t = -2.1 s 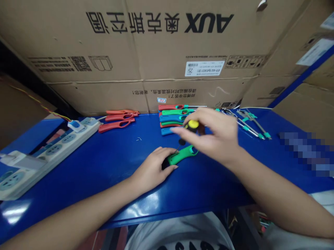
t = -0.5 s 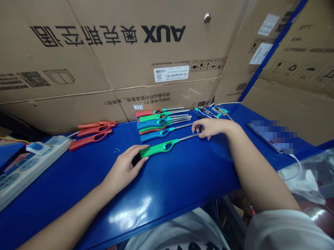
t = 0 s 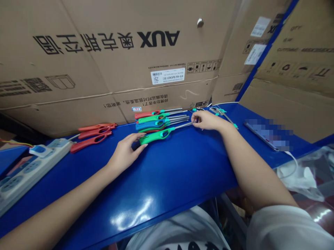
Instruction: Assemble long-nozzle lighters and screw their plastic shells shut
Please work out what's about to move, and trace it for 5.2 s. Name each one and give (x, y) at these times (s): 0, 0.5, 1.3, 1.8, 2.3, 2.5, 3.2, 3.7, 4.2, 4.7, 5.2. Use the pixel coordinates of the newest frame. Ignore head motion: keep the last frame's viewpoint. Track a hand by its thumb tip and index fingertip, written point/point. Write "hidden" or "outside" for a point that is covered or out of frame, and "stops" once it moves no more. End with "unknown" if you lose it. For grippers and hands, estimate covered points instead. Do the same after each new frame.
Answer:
red lighter shell base half: (90, 143) (90, 143) (90, 143) (92, 140) (88, 141) (86, 142) (156, 158) (153, 156) (151, 155) (150, 154) (153, 153)
red lighter shell cover half: (90, 141) (90, 141) (90, 141) (92, 138) (88, 139) (86, 139) (155, 155) (152, 152) (149, 152) (148, 151) (150, 149)
left hand: (147, 144)/(146, 136) (144, 138)/(142, 133) (139, 137)/(137, 132) (103, 140)/(96, 139) unknown
right hand: (195, 125)/(193, 124) (191, 125)/(190, 124) (187, 126)/(191, 127) (187, 116)/(184, 114) (185, 118)/(182, 117) (185, 119)/(182, 117) (165, 164)/(161, 154) (168, 157)/(164, 148) (164, 157)/(167, 154) (166, 154)/(167, 153) (165, 142)/(169, 144)

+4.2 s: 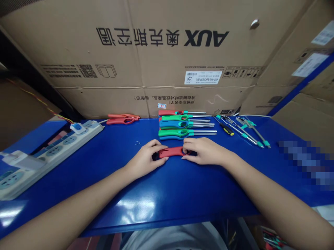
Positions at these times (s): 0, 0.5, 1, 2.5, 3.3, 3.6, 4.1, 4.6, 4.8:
red lighter shell base half: (172, 153) (172, 153) (176, 152) (180, 166) (178, 165) (179, 165) (179, 165) (177, 164) (176, 164)
left hand: (167, 157)/(170, 149) (168, 157)/(170, 146) (167, 156)/(168, 150) (173, 171)/(174, 164) (171, 171)/(172, 164) (172, 171)/(172, 163) (173, 170)/(175, 164) (171, 169)/(173, 164) (169, 168)/(170, 163)
right hand: (184, 158)/(187, 156) (187, 156)/(188, 155) (190, 144)/(193, 146) (201, 135)/(200, 135) (238, 127)/(237, 126) (236, 130)/(235, 129) (233, 130)/(233, 128) (240, 124)/(241, 122) (239, 120)/(239, 119)

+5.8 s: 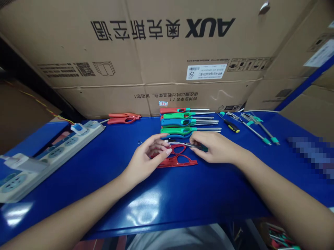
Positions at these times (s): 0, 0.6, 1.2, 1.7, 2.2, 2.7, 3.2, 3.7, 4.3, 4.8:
metal nozzle with teal collar and wired igniter: (194, 147) (194, 148) (193, 153) (198, 160) stops
left hand: (170, 151)/(168, 137) (171, 155)/(174, 147) (169, 151)/(171, 148) (171, 158)/(176, 156) (172, 161)/(177, 160) stops
right hand: (193, 148)/(195, 147) (193, 151)/(194, 150) (195, 156)/(192, 157) (201, 163)/(201, 160) (201, 165)/(204, 161) (199, 164)/(204, 163) (201, 162)/(204, 165) (205, 160)/(204, 166) (203, 160)/(204, 166) (206, 159)/(206, 165)

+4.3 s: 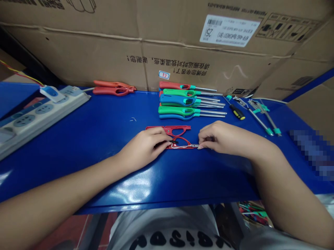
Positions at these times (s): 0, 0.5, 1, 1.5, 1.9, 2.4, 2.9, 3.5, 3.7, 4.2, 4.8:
metal nozzle with teal collar and wired igniter: (197, 146) (198, 146) (197, 146) (198, 147) (197, 147) (198, 147) (198, 146) (195, 143) (196, 144) (186, 146) (189, 147)
right hand: (203, 145)/(203, 150) (206, 144)/(205, 150) (203, 146)/(203, 151) (206, 145)/(205, 153) (204, 146)/(205, 152) (205, 146)/(205, 152) (205, 143)/(206, 149) (191, 146)/(204, 144) (192, 147)/(201, 143) (187, 147)/(183, 146) (192, 149)/(184, 148)

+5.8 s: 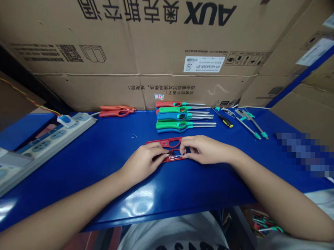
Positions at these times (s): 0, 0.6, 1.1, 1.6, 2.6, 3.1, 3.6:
metal nozzle with teal collar and wired igniter: (184, 156) (185, 155) (187, 157) (189, 156) (187, 154) (187, 156) (190, 154)
left hand: (168, 155)/(171, 154) (167, 155)/(172, 154) (167, 158)/(170, 157) (166, 165)/(167, 159) (166, 164)/(173, 155) (167, 164)/(176, 161) (165, 167)/(176, 160)
right hand: (188, 156)/(183, 156) (192, 156)/(183, 157) (192, 160)/(187, 162) (189, 162)/(185, 162) (183, 157)/(182, 158) stops

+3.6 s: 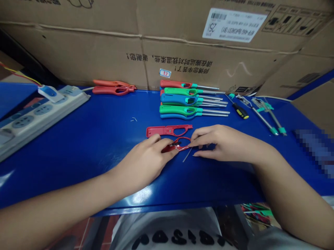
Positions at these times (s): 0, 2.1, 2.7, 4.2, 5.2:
metal nozzle with teal collar and wired igniter: (198, 146) (215, 148) (213, 148) (201, 142) hidden
small teal trigger piece: hidden (262, 91) (224, 129) (181, 144) (176, 145)
left hand: (168, 157)/(179, 150) (170, 152)/(178, 148) (166, 151)/(175, 148) (170, 153)/(174, 149) (168, 152)/(172, 145)
right hand: (196, 154)/(186, 151) (263, 86)/(263, 97) (220, 127)/(216, 125) (191, 146)/(190, 148) (185, 148)/(186, 153)

